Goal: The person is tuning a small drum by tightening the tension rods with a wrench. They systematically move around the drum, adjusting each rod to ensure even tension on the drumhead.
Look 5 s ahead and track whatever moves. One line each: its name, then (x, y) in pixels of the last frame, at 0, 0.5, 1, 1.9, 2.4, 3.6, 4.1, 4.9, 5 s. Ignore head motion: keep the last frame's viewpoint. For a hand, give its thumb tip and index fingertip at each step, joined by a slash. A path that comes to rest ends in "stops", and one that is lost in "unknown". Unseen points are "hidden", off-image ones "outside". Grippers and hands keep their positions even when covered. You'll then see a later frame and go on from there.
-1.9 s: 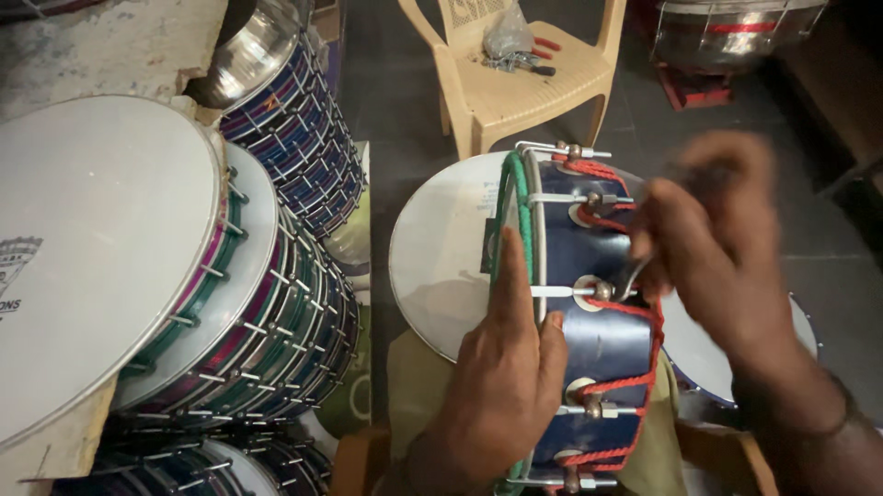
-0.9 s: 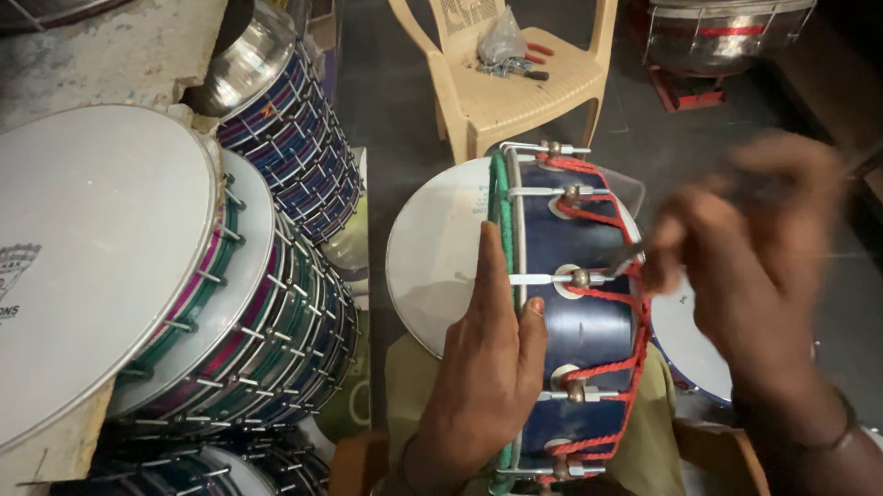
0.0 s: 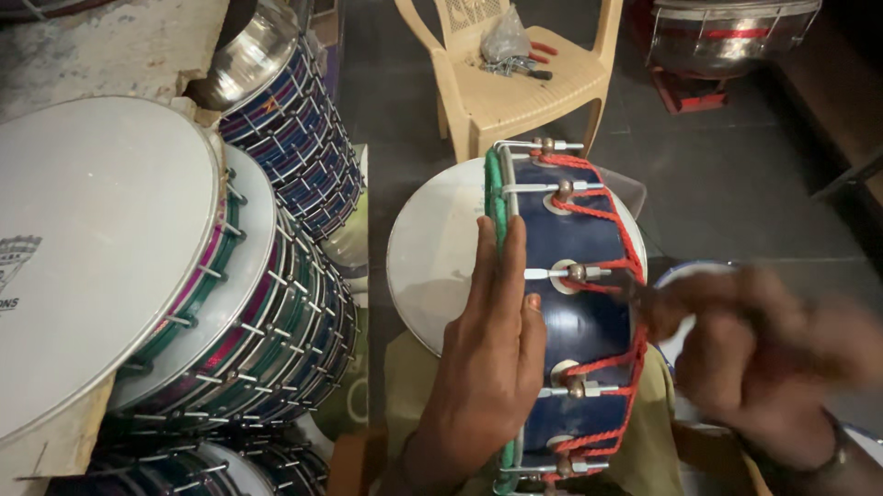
small blue drum with red rope lacing: (568, 311) (557, 306) (561, 304) (563, 303) (561, 304) (541, 307) (536, 309) (532, 354) (539, 349)
metal wrench: (697, 314) (608, 201) (651, 301) (641, 217) (661, 303) (592, 196) (617, 269) (608, 358) (618, 354)
left hand: (537, 303)/(508, 214) (534, 291)/(503, 199) (545, 300)/(514, 210) (541, 299)/(507, 207) (533, 302)/(500, 214) (502, 295)/(461, 212) (493, 303)/(451, 222) (478, 265)/(463, 210) (490, 266)/(479, 222)
right hand: (699, 284)/(732, 249) (596, 150)/(594, 119) (646, 344)/(651, 316) (643, 182)/(663, 146) (680, 326)/(683, 301) (596, 144)/(595, 99) (575, 286)/(565, 251) (560, 347)/(547, 298) (568, 348)/(557, 303)

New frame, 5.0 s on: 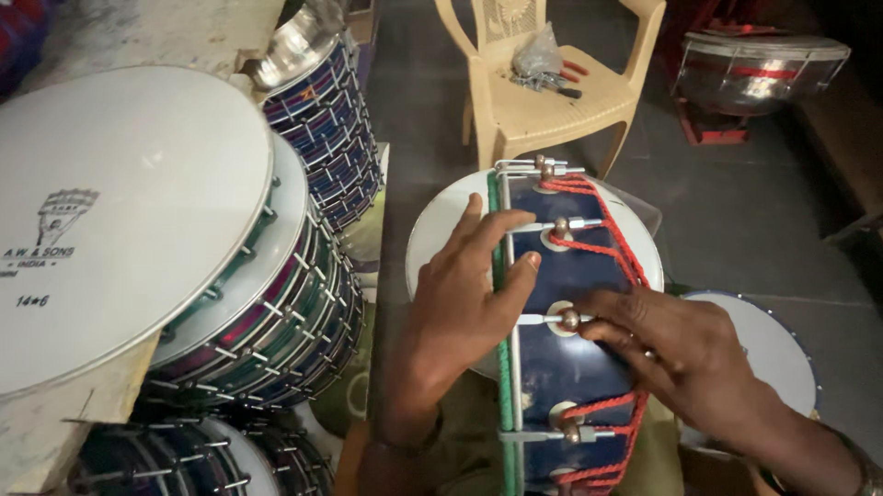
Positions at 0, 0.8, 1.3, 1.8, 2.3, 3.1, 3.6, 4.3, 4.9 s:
small blue drum with red rope lacing: (571, 338) (503, 338) (537, 291) (576, 239) (559, 235) (510, 243) (534, 261) (558, 239) (562, 224)
metal wrench: (646, 350) hidden hidden hidden hidden (613, 333) (614, 369) (615, 368) (599, 328)
left hand: (534, 255)/(526, 214) (445, 287)/(444, 252) (475, 304)/(463, 249) (563, 314)/(502, 218) (536, 264)/(534, 265) (478, 295)/(426, 234) (492, 311)/(463, 243) (541, 273)/(506, 196) (522, 250)/(501, 221)
right hand: (597, 341)/(590, 298) (575, 317)/(564, 315) (558, 246)/(549, 247) (566, 233)/(569, 222) (551, 221)/(557, 213) (632, 344)/(679, 326) (633, 378)/(676, 386) (574, 346)/(580, 331) (554, 306)/(563, 290)

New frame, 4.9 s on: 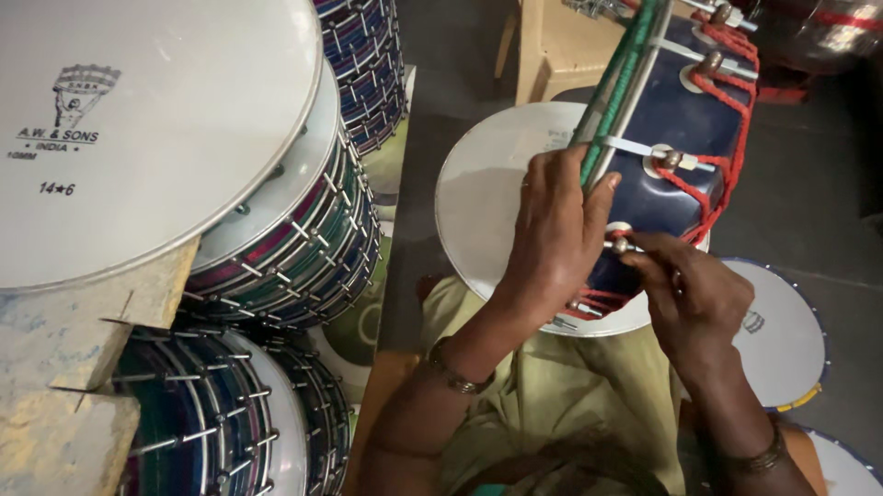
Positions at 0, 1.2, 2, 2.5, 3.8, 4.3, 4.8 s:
small blue drum with red rope lacing: (662, 158) (642, 157) (663, 159) (655, 152) (644, 146) stops
metal wrench: (677, 281) (654, 276) (662, 298) hidden hidden hidden hidden
left hand: (614, 184)/(591, 147) (565, 234)/(545, 207) (566, 226)/(556, 204) (553, 225)/(541, 207) (553, 212)/(541, 194) (556, 212)/(546, 195) (562, 219)/(550, 200)
right hand: (626, 253)/(641, 236) (611, 255)/(632, 241) (617, 261)/(640, 249) (612, 251)/(624, 234) (581, 316)/(595, 243) (600, 296)/(615, 214) (625, 254)/(639, 234)

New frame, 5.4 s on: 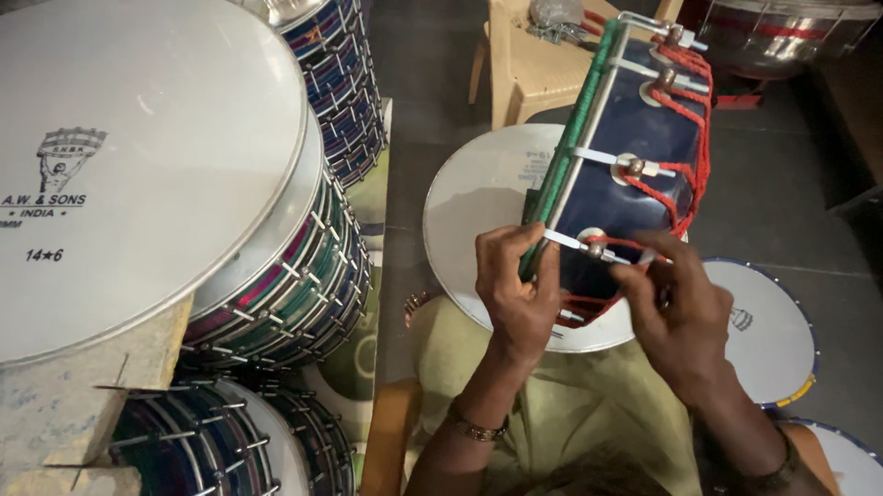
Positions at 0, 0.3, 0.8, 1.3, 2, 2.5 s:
right hand: (623, 265)/(640, 238) (620, 266)/(639, 244) (605, 264)/(614, 244) (603, 261)/(610, 240) (604, 258)/(619, 240) (612, 255)/(618, 242)

